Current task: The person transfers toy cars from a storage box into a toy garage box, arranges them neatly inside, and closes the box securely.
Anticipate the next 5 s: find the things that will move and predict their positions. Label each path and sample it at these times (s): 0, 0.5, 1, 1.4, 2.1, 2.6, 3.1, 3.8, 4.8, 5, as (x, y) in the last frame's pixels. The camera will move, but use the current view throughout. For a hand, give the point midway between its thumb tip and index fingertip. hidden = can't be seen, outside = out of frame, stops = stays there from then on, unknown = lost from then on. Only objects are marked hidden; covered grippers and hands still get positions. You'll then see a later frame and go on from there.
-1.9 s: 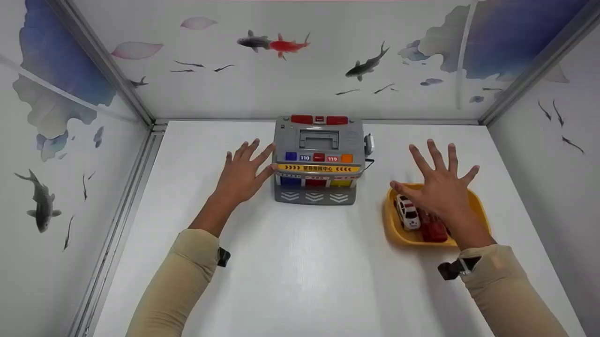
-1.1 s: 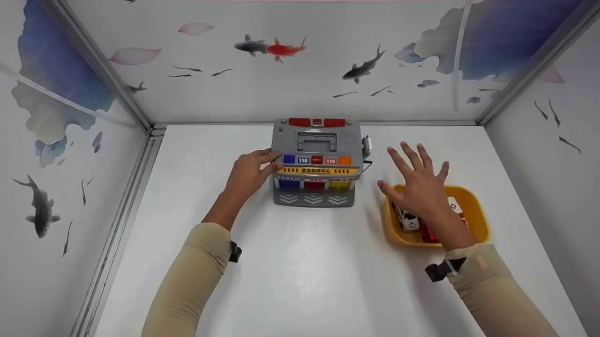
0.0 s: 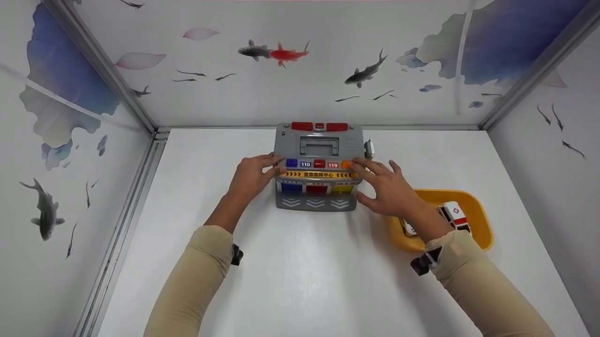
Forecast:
white toy ambulance: (455, 216) (455, 216) (455, 216) (455, 216) (455, 216) (453, 222) (451, 222) (447, 213) (396, 209) (387, 213)
right hand: (356, 180) (357, 180) (357, 181) (372, 184) (434, 207) (449, 224) (445, 228) (441, 214) (388, 213) (380, 216)

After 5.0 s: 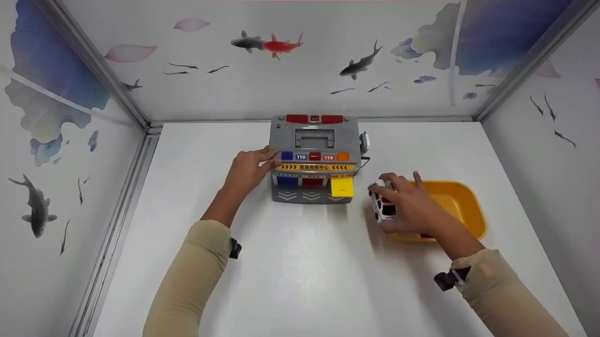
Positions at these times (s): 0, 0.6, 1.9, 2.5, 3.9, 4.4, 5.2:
white toy ambulance: (382, 203) (366, 213) (338, 218) (335, 210) (333, 200) hidden hidden
right hand: (376, 208) (359, 219) (333, 217) (337, 212) (341, 201) (342, 203) (342, 207)

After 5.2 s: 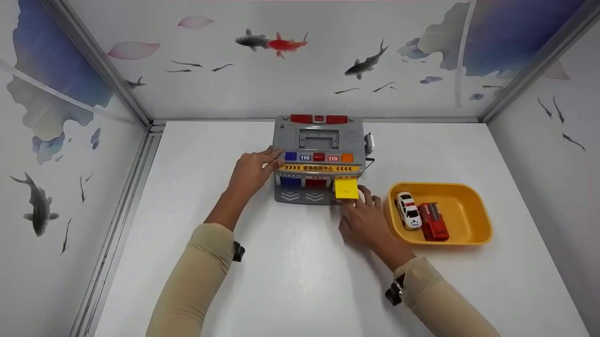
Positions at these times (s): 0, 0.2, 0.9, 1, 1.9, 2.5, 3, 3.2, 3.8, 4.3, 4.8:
right hand: (346, 208) (346, 210) (348, 208) (348, 209) (359, 204) (350, 183) (345, 182) (346, 180) (346, 178) stops

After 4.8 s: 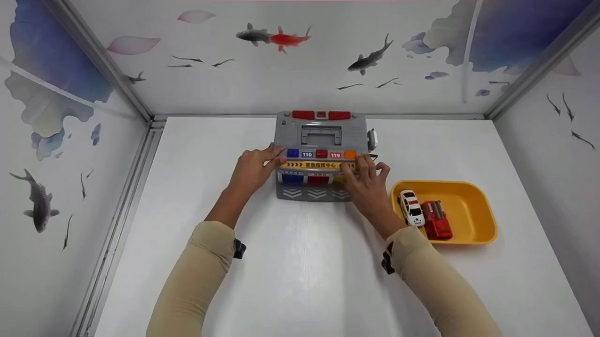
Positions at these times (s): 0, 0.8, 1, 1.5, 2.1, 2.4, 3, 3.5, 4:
right hand: (349, 172) (350, 171) (342, 171) (323, 171) (321, 167) (322, 168) (330, 178) (365, 192) (401, 201)

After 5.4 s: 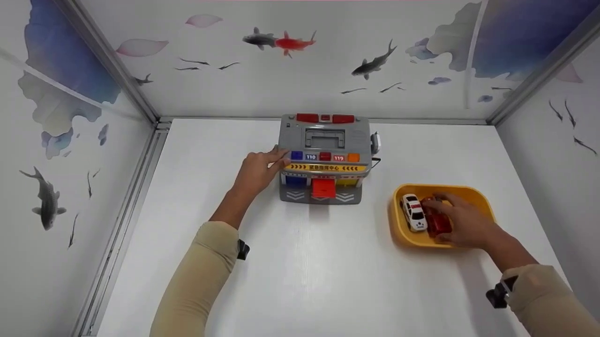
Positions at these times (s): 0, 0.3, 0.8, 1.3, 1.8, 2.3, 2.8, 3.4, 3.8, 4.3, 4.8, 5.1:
red toy fire truck: (437, 218) (437, 218) (440, 209) (421, 205) (396, 205) (374, 210) (350, 219) (335, 222) (327, 219) (322, 215) (321, 210) (319, 209)
right hand: (430, 222) (431, 221) (435, 213) (416, 208) (392, 209) (369, 214) (347, 221) (331, 221) (323, 220) (320, 217) (323, 215) (322, 212)

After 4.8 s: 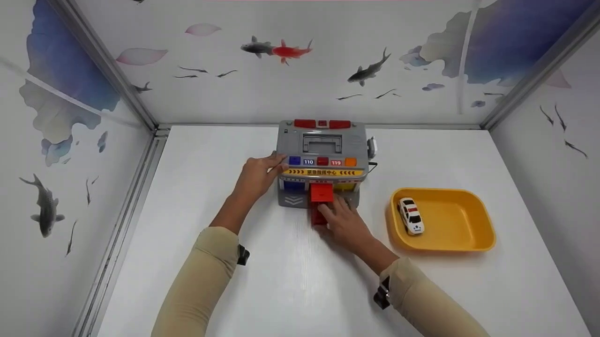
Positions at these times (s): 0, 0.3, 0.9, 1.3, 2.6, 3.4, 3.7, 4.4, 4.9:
right hand: (321, 219) (320, 217) (321, 218) (321, 218) (320, 212) (322, 212) (324, 210) (325, 202) (327, 207)

